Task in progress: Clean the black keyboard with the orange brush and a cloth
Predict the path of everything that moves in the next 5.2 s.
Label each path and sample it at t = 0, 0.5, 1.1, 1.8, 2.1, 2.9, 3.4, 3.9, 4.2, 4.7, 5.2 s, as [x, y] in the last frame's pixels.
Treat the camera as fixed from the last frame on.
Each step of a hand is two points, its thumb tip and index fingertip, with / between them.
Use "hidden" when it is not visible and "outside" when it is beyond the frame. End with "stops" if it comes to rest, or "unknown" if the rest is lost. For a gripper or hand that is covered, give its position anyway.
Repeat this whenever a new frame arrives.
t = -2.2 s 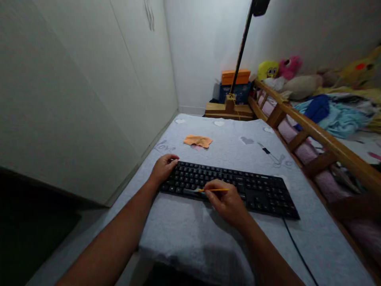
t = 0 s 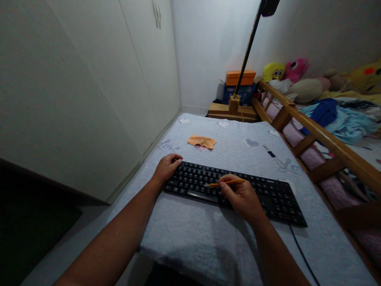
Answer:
orange brush: [225, 184] [231, 184] [238, 185] [251, 184] [240, 188] [250, 188] [261, 188] [268, 189] [264, 189] [279, 185] [272, 186]
right hand: [220, 183]/[217, 186] [227, 184]/[225, 188] [236, 182]/[234, 188] [247, 183]/[245, 188] [238, 187]/[236, 191] [247, 187]/[245, 192] [257, 185]/[254, 192] [265, 186]/[263, 192] [262, 187]/[261, 193] [275, 184]/[269, 183] [270, 184]/[264, 189]

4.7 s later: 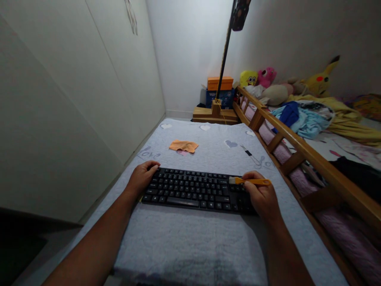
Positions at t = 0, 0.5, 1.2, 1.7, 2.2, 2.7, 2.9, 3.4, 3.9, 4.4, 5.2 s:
orange brush: [249, 182] [244, 184] [244, 182] [245, 182] [248, 182] [248, 191] [249, 193] [254, 180] [256, 184] [258, 185] [259, 183]
right hand: [246, 181]/[242, 181] [242, 182]/[238, 187] [242, 181]/[238, 183] [244, 178]/[240, 182] [246, 178]/[242, 182] [245, 185]/[243, 192] [246, 186]/[247, 193] [251, 177]/[247, 181] [254, 179]/[249, 185] [257, 180]/[253, 185] [257, 179]/[253, 184]

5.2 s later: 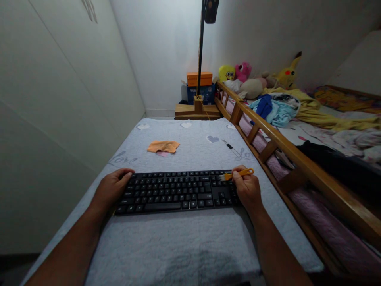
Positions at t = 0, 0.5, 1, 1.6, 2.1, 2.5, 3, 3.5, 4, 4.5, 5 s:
orange brush: [236, 175] [238, 177] [242, 170] [242, 173] [243, 175] [248, 171] [247, 168] [248, 171] [250, 180] [248, 177] [258, 177]
right hand: [234, 171]/[232, 177] [236, 173]/[233, 180] [240, 167]/[236, 169] [240, 168]/[237, 174] [241, 170]/[238, 178] [248, 166]/[244, 171] [245, 164]/[241, 167] [248, 166]/[242, 171] [248, 173]/[245, 182] [247, 174]/[242, 179] [256, 171]/[253, 178]

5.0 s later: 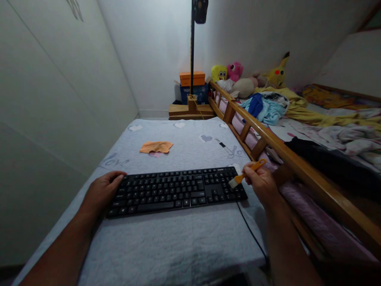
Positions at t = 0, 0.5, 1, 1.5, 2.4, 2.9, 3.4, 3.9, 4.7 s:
orange brush: [247, 172] [246, 173] [246, 175] [252, 171] [251, 173] [253, 180] [253, 170] [251, 174] [251, 175]
right hand: [245, 167]/[243, 174] [243, 168]/[241, 175] [244, 170]/[242, 178] [250, 167]/[246, 171] [251, 168]/[247, 175] [250, 173]/[251, 183] [253, 166]/[248, 171] [250, 169]/[247, 177] [249, 170]/[247, 179]

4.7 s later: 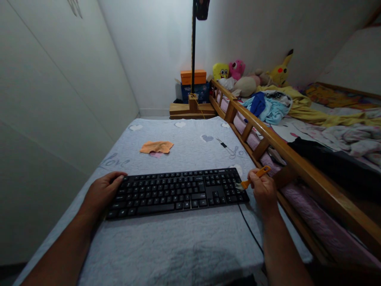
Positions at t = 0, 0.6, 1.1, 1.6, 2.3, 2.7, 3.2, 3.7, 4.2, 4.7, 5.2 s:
orange brush: [254, 177] hidden hidden hidden [264, 180] [261, 180] [262, 182] [242, 159] [236, 165] stops

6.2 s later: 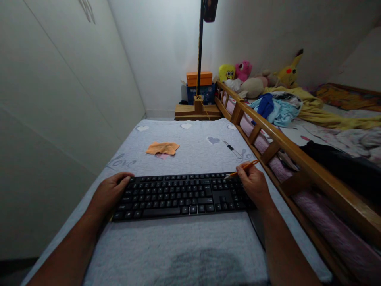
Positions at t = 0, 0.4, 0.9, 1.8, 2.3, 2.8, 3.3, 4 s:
orange brush: [242, 170] [242, 170] [243, 170] [256, 169] [257, 169] [249, 169] [241, 171] [242, 170]
right hand: [237, 167]/[237, 171] [238, 167]/[237, 171] [239, 167]/[239, 170] [251, 165]/[250, 169] [253, 166]/[251, 169] [245, 168]/[243, 168] [237, 170]/[234, 173] [238, 169]/[235, 172]

